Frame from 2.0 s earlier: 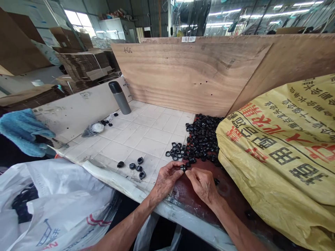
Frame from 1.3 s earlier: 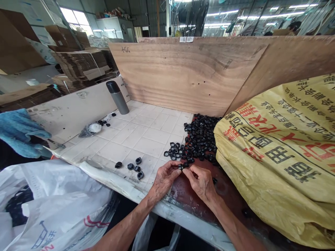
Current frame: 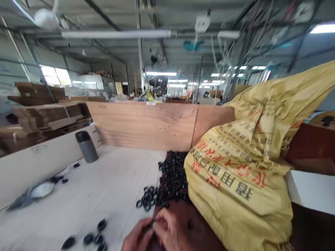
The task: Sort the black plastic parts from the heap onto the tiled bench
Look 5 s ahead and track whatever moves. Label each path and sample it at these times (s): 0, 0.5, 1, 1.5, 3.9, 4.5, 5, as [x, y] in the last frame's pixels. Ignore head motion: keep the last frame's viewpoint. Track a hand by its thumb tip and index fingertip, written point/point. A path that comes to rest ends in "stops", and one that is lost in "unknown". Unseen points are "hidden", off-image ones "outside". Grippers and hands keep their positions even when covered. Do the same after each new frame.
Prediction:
black plastic ring part: [154, 222] [134, 229] [110, 237] stops
black plastic ring part: hidden hidden [152, 217] [154, 215] [155, 219] [155, 223] [155, 227]
left hand: [157, 226]/[160, 219] [132, 226]/[135, 222] [151, 219]/[153, 214] [152, 216]/[154, 209] unknown
right hand: [156, 221]/[155, 223] [163, 218]/[159, 210] [167, 214]/[162, 217] [158, 219]/[155, 213] [159, 217]/[157, 218] [158, 213]/[158, 228] [154, 224]/[154, 228]

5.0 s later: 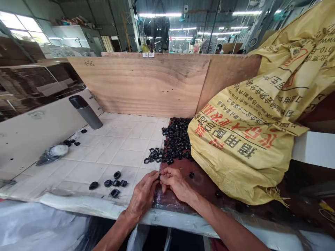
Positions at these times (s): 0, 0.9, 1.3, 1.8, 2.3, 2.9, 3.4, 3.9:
black plastic ring part: [159, 177] [128, 178] stops
black plastic ring part: hidden [163, 169] [157, 176] [153, 173] [155, 171] [153, 168] [159, 172] [159, 171]
left hand: [156, 182]/[160, 175] [158, 173]/[163, 164] [157, 179]/[158, 173] [158, 176]/[157, 169] [157, 175]/[156, 167] [152, 169]/[155, 165] [160, 177]/[156, 169] [159, 176]/[159, 170]
right hand: [158, 176]/[158, 178] [175, 173]/[175, 172] unknown

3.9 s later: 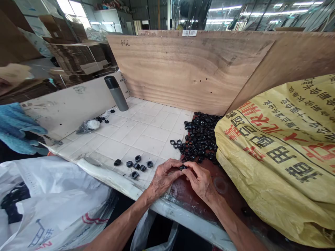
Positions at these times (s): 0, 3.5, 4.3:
black plastic ring part: [182, 167] [181, 169] [144, 162]
left hand: [182, 172]/[183, 166] [182, 170]/[184, 170] [186, 167]/[190, 160]
right hand: [186, 170]/[183, 165] [182, 168]/[182, 172] [200, 169]/[197, 162]

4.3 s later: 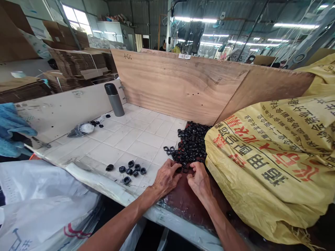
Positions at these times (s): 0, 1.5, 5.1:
right hand: [191, 175]/[188, 168] [184, 172]/[182, 165] unknown

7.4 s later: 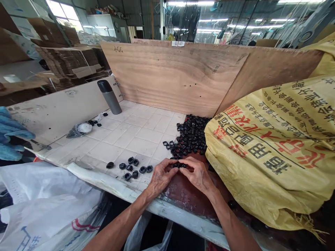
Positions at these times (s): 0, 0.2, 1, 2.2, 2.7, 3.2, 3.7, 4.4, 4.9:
black plastic ring part: [176, 165] [177, 163] [178, 162] [179, 163] [177, 160] [177, 162] [178, 162] [177, 164] [160, 161]
left hand: [177, 168]/[178, 162] [176, 164]/[177, 160] [178, 165]/[177, 161] [179, 166]/[179, 162] [178, 165]/[178, 160] [177, 164]/[177, 160] [178, 165]/[178, 161] [176, 168]/[180, 162] [154, 166]/[160, 161]
right hand: [183, 167]/[178, 162] [181, 166]/[180, 158] [183, 164]/[180, 161] [181, 165]/[181, 168] [182, 163]/[183, 171] [181, 164]/[182, 168] [182, 162]/[182, 165] [180, 164]/[179, 164] [188, 166]/[186, 164]

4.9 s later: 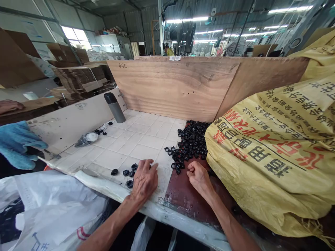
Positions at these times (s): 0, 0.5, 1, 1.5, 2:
black plastic ring part: [161, 166] [146, 164] stops
left hand: [156, 172]/[161, 167] [175, 172]/[178, 168] [170, 167]/[173, 159] [173, 173]/[175, 168] [175, 173]/[179, 165]
right hand: [189, 171]/[187, 169] [186, 172]/[181, 166] [183, 173]/[177, 169] [180, 171]/[177, 169] [180, 171]/[177, 167]

